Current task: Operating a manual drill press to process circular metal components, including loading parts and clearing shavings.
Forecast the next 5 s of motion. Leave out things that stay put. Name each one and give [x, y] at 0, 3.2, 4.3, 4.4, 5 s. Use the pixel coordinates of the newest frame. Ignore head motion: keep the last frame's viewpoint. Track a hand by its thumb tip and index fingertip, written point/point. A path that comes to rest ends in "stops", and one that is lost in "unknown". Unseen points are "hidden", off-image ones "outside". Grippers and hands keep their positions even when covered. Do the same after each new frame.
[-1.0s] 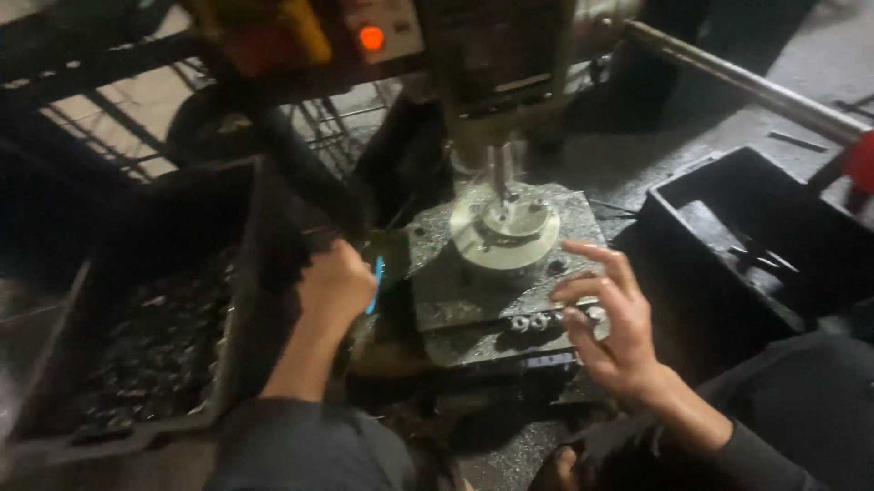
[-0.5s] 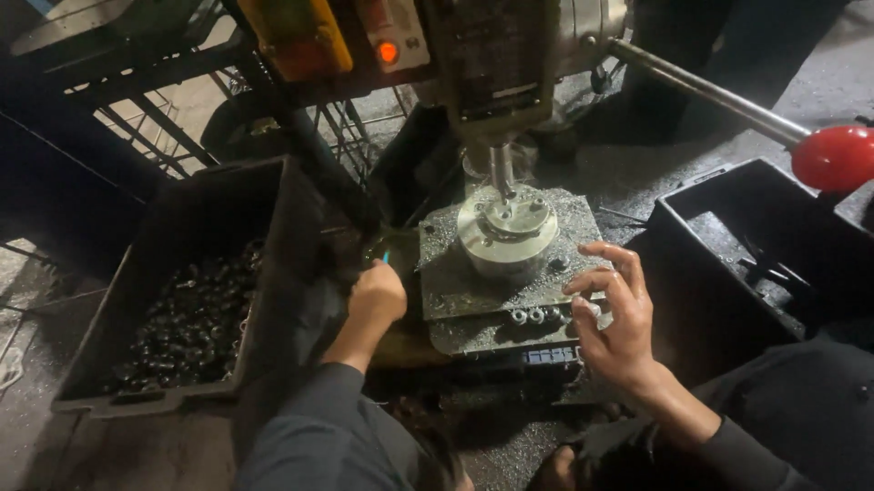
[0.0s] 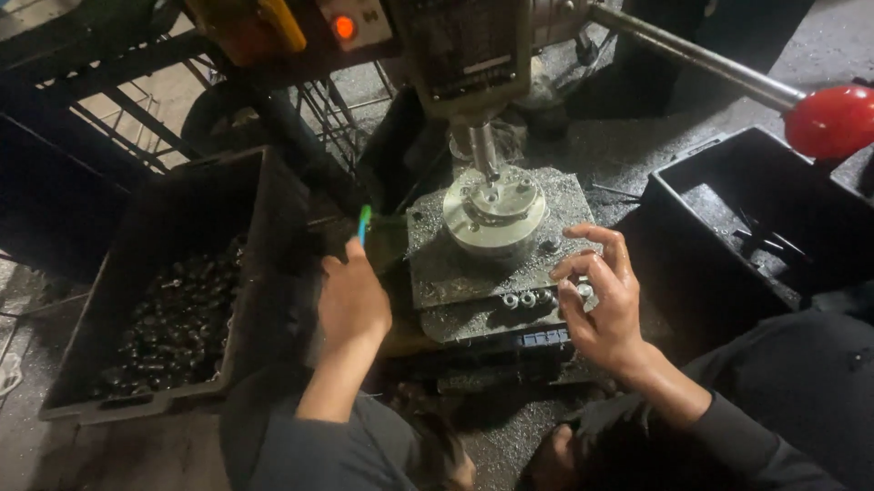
blue toothbrush: [362, 232] [359, 251] [359, 265] stops
drill press feed lever with red knob: [707, 65] [660, 71] [645, 58] stops
left hand: [362, 293]/[349, 245] [369, 295]/[368, 275] [362, 231]/[344, 218] [366, 226]/[355, 220] [385, 236]/[373, 226]
right hand: [567, 276]/[559, 279] [813, 176]/[805, 129] [536, 283]/[532, 270] [534, 280]/[528, 278] [536, 277]/[526, 281]

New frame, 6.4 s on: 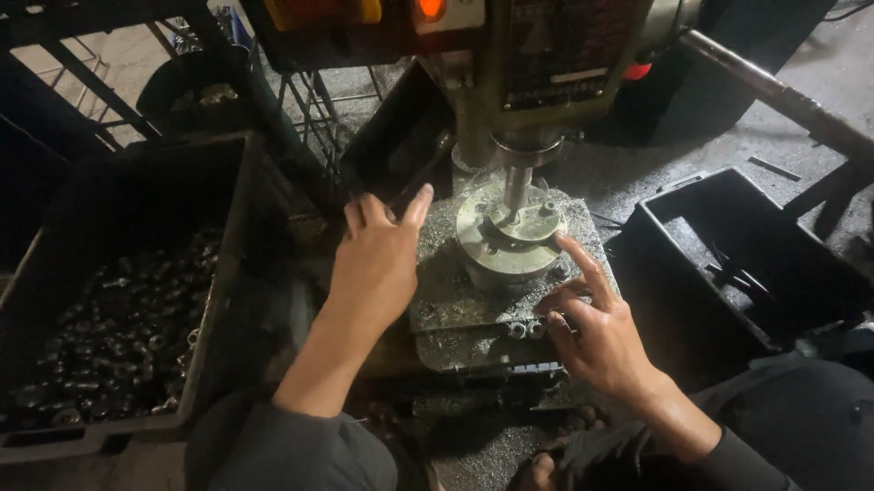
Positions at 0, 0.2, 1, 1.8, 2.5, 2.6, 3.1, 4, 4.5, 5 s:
small dark metal component: hidden hidden [504, 220] [504, 220] [498, 224] [499, 224] [498, 224] [496, 219] [636, 336] hidden
curved metal swivel clamp plate: [530, 225] [530, 225] [530, 225] [521, 227] [550, 233] stops
left hand: [385, 258]/[422, 198] [409, 259]/[458, 229] [407, 256]/[416, 185] [453, 241]/[471, 174] [512, 232]/[493, 203] [510, 231]/[493, 211] [508, 243]/[496, 208] [501, 233]/[485, 218] [644, 346]/[637, 320] outside/[819, 424]
right hand: [553, 316]/[542, 314] [554, 317]/[545, 318] [562, 275]/[553, 230] [559, 333]/[544, 279] [542, 344]/[563, 285] [540, 344]/[564, 288] [572, 327]/[577, 291] [580, 335]/[573, 297] [574, 333]/[540, 294] [556, 409]/[545, 391]

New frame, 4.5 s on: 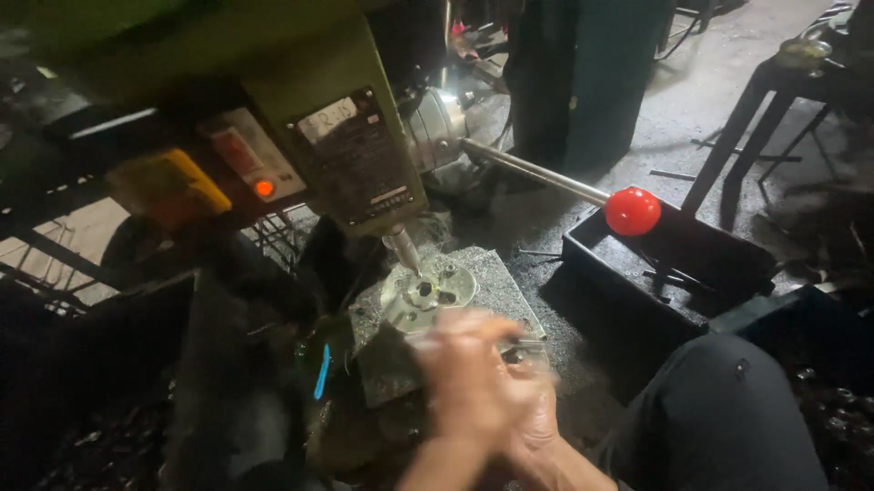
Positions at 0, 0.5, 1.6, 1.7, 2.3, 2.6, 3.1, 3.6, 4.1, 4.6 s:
small dark metal component: hidden hidden hidden hidden hidden [308, 295] [410, 278] [416, 278] stops
left hand: [538, 358]/[528, 338] [686, 410]/[648, 383] [184, 424]/[177, 434] [191, 431]/[177, 442] [145, 445]/[103, 450] [317, 306]/[297, 271] [420, 292]/[407, 246] [419, 290]/[407, 253] [368, 276]/[378, 242] [309, 354]/[300, 351]
right hand: [508, 363]/[473, 337] [497, 435]/[486, 422] [441, 354]/[439, 356] [463, 343]/[469, 338] [481, 347]/[479, 313] [421, 341]/[427, 282] [472, 323]/[469, 310] [482, 323]/[478, 299] [482, 329]/[479, 304] [490, 315]/[486, 302]

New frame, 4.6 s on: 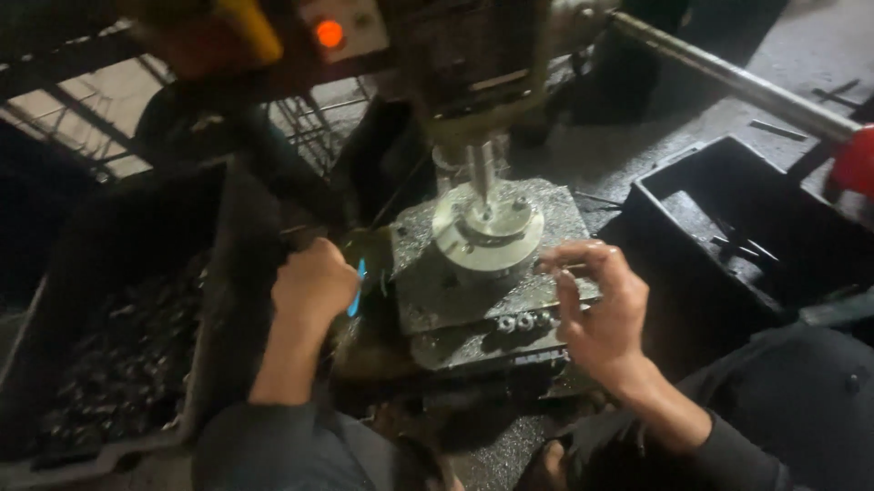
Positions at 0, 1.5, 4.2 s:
blue toothbrush: [356, 288] [343, 287] [383, 250]
drill press feed lever with red knob: [744, 82] [744, 82] [685, 116]
left hand: [340, 273]/[330, 267] [354, 326]/[335, 293] [387, 319]/[383, 246]
right hand: [558, 268]/[558, 253] [573, 269]/[579, 245] [832, 214]/[794, 144]

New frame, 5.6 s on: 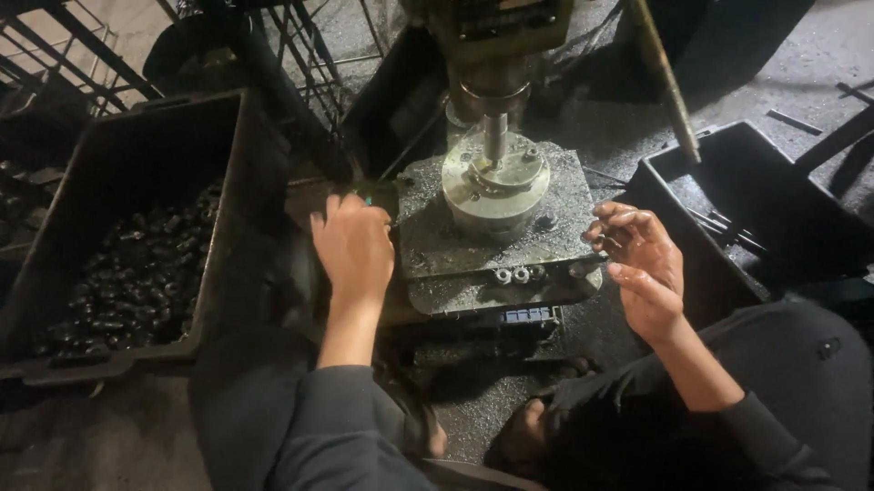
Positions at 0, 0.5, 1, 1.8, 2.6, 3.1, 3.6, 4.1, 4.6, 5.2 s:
left hand: [381, 231]/[384, 225] [356, 202]/[355, 195] [350, 159]/[352, 157] [522, 370]/[534, 353] outside [580, 458]/[590, 396] [585, 424]/[602, 390] [576, 444]/[611, 423] [460, 342]/[467, 313] [441, 195]/[468, 158]
right hand: [611, 272]/[618, 224] [609, 273]/[613, 229] [601, 276]/[595, 241] [605, 271]/[611, 243] [604, 269]/[607, 249] [605, 269]/[605, 246] [605, 273]/[603, 251] [595, 274]/[595, 254] [583, 269]/[583, 258] [517, 226]/[540, 170]

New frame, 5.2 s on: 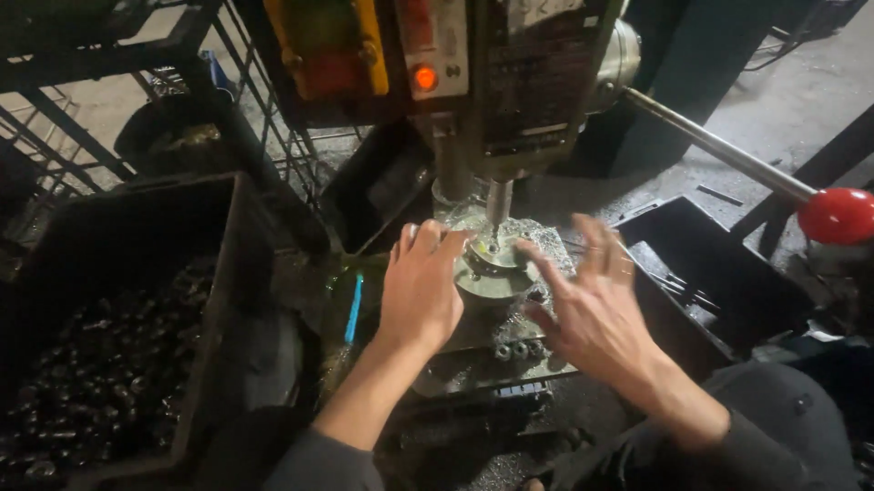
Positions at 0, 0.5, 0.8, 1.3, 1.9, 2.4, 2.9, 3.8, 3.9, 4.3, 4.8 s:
small dark metal component: [492, 248] [492, 248] [492, 248] [484, 256] [464, 254] [482, 294] [796, 396] hidden hidden hidden hidden
curved metal swivel clamp plate: [508, 255] [508, 255] [511, 259] [530, 256] [530, 256] [530, 256] [530, 256] [530, 256] [530, 256] [530, 256] hidden
left hand: [441, 275]/[466, 240] [448, 274]/[466, 227] [464, 274]/[456, 223] [499, 269]/[486, 237] [481, 265]/[461, 250] [502, 304]/[496, 287] outside [442, 363]/[456, 346] [453, 363]/[455, 349] [461, 366]/[460, 351] [459, 382]/[456, 369]
right hand: [518, 305]/[534, 251] [543, 327]/[538, 308] [529, 360]/[533, 318] [525, 353]/[540, 314] [529, 353]/[520, 315] [605, 335]/[631, 314] [604, 356]/[613, 339] [529, 258]/[527, 206] [536, 251]/[540, 201] [498, 301]/[488, 251] [474, 303]/[495, 262]

